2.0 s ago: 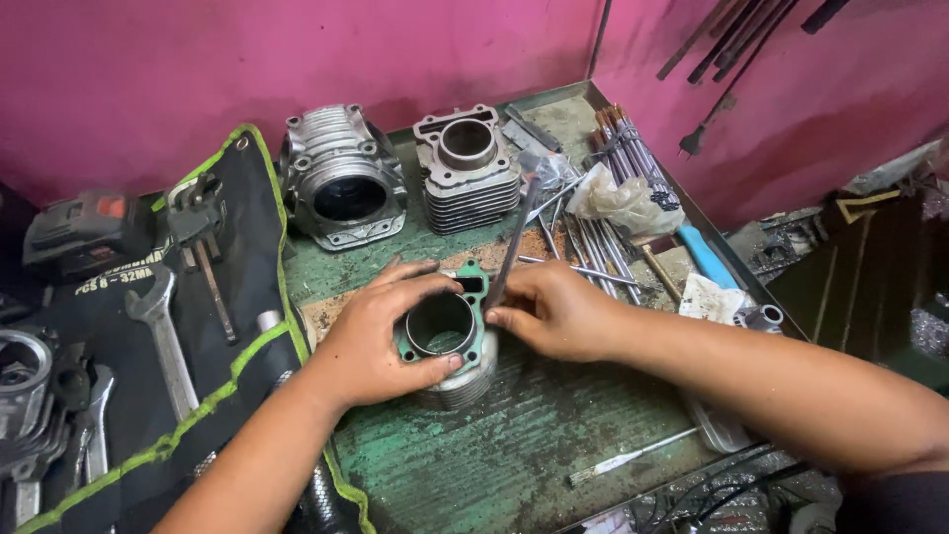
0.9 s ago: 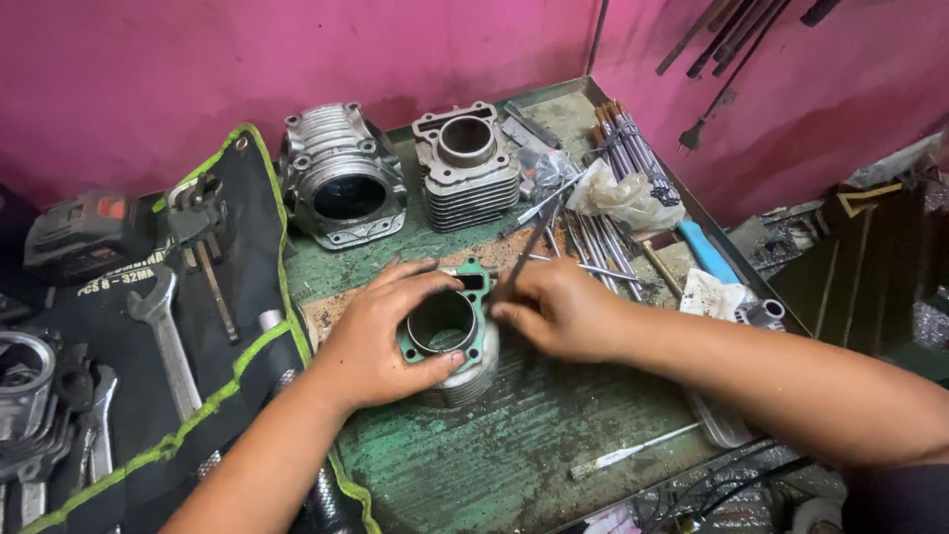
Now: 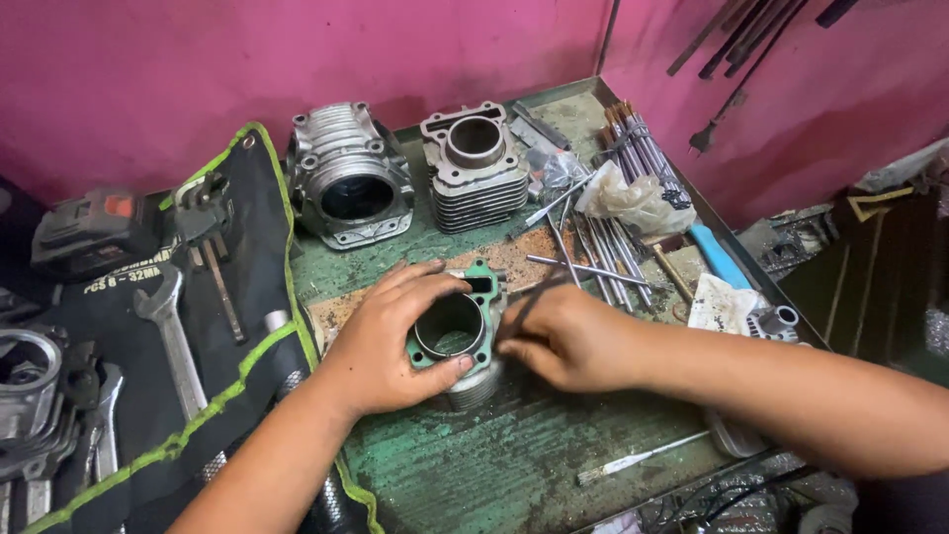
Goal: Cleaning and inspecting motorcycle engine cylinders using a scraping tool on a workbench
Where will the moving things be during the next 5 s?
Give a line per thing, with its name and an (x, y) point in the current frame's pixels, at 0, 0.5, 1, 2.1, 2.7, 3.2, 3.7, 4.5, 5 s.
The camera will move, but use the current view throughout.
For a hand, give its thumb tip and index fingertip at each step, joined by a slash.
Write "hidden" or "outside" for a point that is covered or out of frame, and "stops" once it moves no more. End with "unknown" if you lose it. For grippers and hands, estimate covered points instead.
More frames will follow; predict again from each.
thin purple-handled brush: (531, 306) (539, 281) (532, 332) (535, 272) (529, 276) (535, 315) (541, 296) (538, 339) (533, 368)
right hand: (499, 349)/(510, 357) (498, 323)/(514, 332) (496, 366)/(512, 374) (511, 335)/(531, 342) (507, 335)/(525, 340) (495, 359)/(510, 366) (496, 337)/(513, 346) (511, 342)/(516, 344) (508, 370)/(511, 375)

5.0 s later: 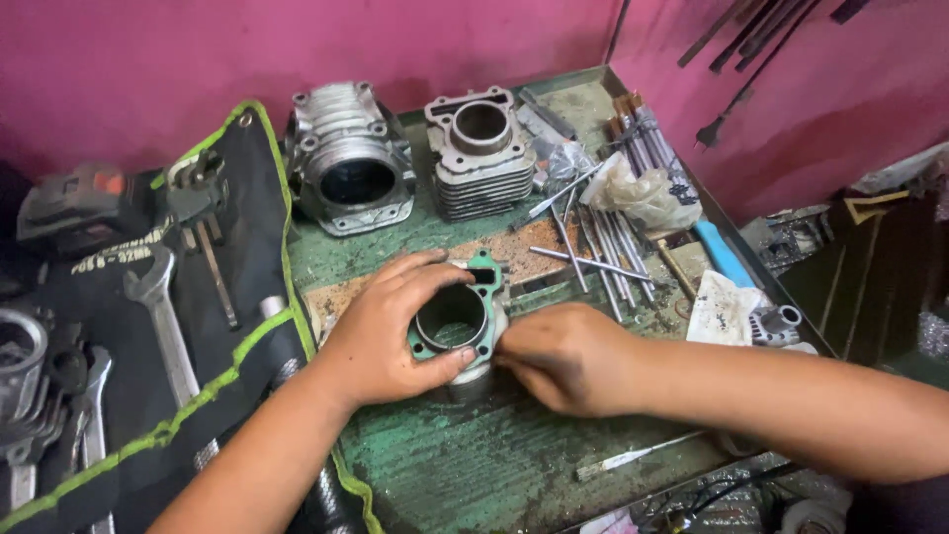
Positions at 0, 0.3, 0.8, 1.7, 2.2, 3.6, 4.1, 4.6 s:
thin purple-handled brush: (537, 360) (540, 336) (545, 309) (548, 317) (562, 286) (565, 291) (569, 269) (577, 282)
right hand: (511, 362)/(514, 367) (507, 349)/(517, 355) (504, 341)/(522, 349) (508, 351)/(521, 358) (508, 326)/(526, 330) (515, 341)/(517, 344) (515, 324)/(514, 325) (518, 336)/(528, 340)

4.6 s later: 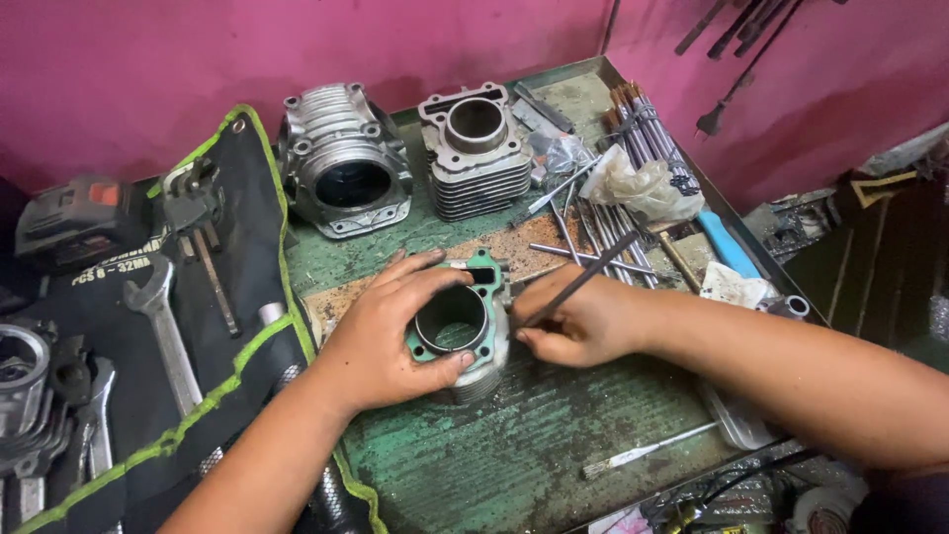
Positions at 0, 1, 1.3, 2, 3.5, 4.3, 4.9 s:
thin purple-handled brush: (577, 282) (576, 264) (572, 252) (556, 228) (562, 212) (578, 284) (577, 293)
right hand: (519, 338)/(529, 342) (522, 322)/(519, 326) (519, 308)/(518, 309) (505, 294)/(513, 297) (507, 271)/(518, 296) (507, 320)/(512, 325) (510, 308)/(507, 312)

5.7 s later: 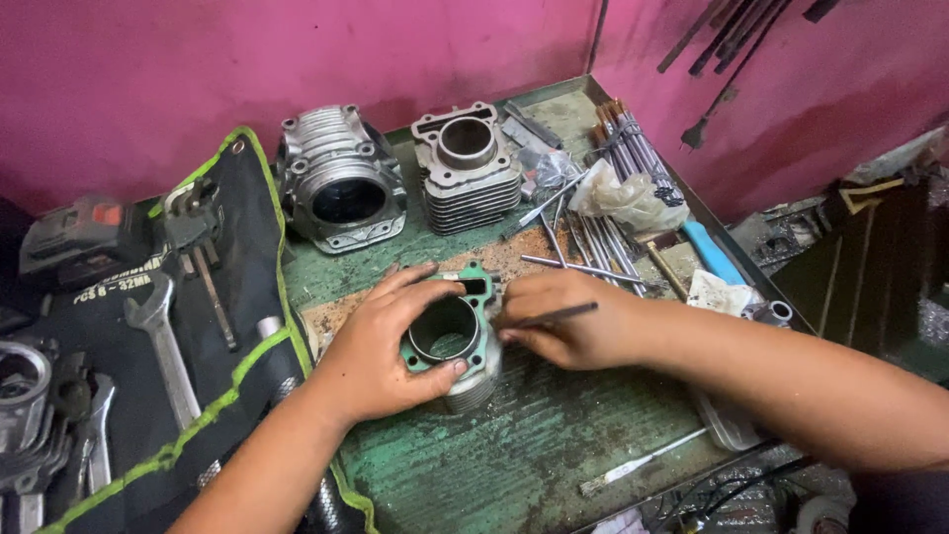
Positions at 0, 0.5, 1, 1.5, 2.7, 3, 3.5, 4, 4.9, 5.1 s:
thin purple-handled brush: (546, 316) (554, 299) (550, 315) (544, 362) (557, 312) (557, 316) (587, 287) (565, 292) (557, 316) (551, 319)
left hand: (456, 374)/(460, 293) (457, 376)/(458, 294) (460, 375)/(459, 293) (459, 376)/(458, 293) (490, 422)/(462, 289) (483, 397)/(462, 290) (466, 405)/(461, 294) (488, 386)/(471, 294) stops
right hand: (504, 329)/(511, 342) (498, 340)/(504, 347) (495, 328)/(512, 335) (485, 388)/(501, 391) (497, 312)/(495, 310) (494, 344)/(494, 346) (506, 306)/(497, 313) (501, 318)/(497, 310) (510, 317)/(517, 312) (507, 322)/(508, 317)

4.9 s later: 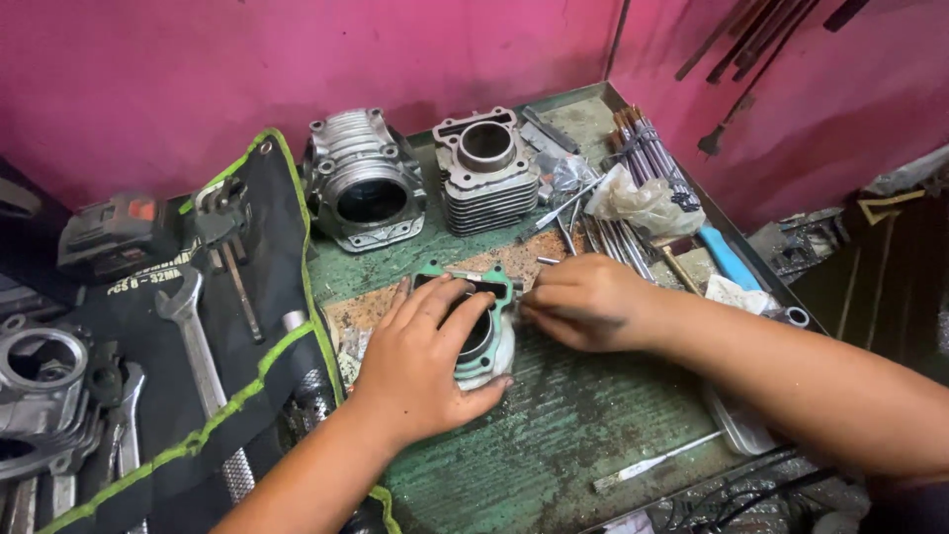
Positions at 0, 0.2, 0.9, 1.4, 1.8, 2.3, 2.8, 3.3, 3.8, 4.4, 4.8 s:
finned engine cylinder with green gasket: (469, 337) (469, 338) (463, 330) (460, 331) (461, 329) (457, 327) (466, 327) (475, 334) (528, 344) (554, 352) (555, 359)
thin purple-handled brush: (574, 314) (568, 317) (590, 256) (603, 291) (613, 287) (614, 284) (661, 239) (607, 309) (585, 298) (584, 269) (606, 259)
left hand: (504, 382)/(488, 294) (505, 382)/(489, 294) (474, 392)/(479, 308) (475, 386)/(479, 307) (479, 392)/(480, 306) (489, 384)/(450, 333) (449, 336)/(423, 307) (448, 310)/(452, 322) (544, 432)/(511, 390) (556, 459)/(535, 439) (566, 497)/(546, 438)
right hand: (528, 314)/(534, 310) (524, 320)/(525, 315) (525, 299)/(530, 297) (533, 289)/(542, 293) (535, 288)/(545, 287) (535, 285)/(533, 282) (572, 228)/(552, 224) (541, 274)/(512, 253) (525, 266)/(512, 235) (519, 276)/(487, 263) (534, 256)/(502, 259)

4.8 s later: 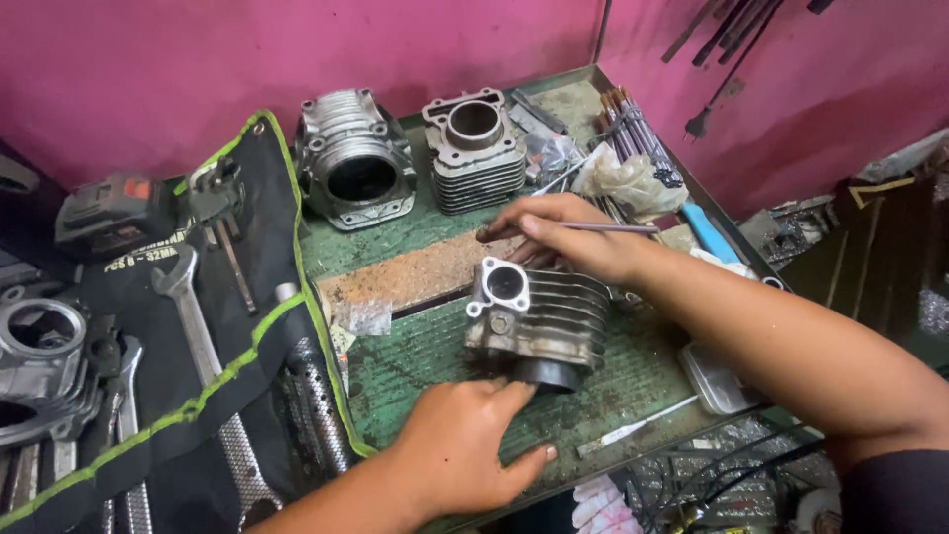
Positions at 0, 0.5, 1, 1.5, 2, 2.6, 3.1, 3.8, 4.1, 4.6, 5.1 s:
finned engine cylinder with green gasket: (538, 323) (539, 324) (540, 325) (518, 323) (446, 268) (439, 266) (441, 254) (492, 235) (473, 235) stops
thin purple-handled brush: (587, 227) (593, 234) (595, 241) (588, 228) (620, 257) (594, 247) (604, 253) (623, 244) (614, 254) (620, 246) (604, 249)
left hand: (547, 453)/(529, 399) (545, 454)/(535, 396) (511, 390)/(473, 322) (505, 383)/(481, 289) (439, 313)/(400, 254) (447, 322)/(421, 239) (458, 313)/(409, 264) (471, 304)/(463, 248) (483, 304)/(444, 253) (462, 301)/(443, 281) (465, 300)/(452, 257)
right hand: (517, 223)/(489, 229) (519, 230)/(493, 233) (521, 231)/(492, 235) (538, 187)/(533, 157) (547, 230)/(532, 218) (515, 260)/(506, 263) (526, 261)/(518, 256) (564, 245)/(550, 244) (550, 251)/(544, 242) (558, 239)/(544, 240) (528, 251)/(524, 252)

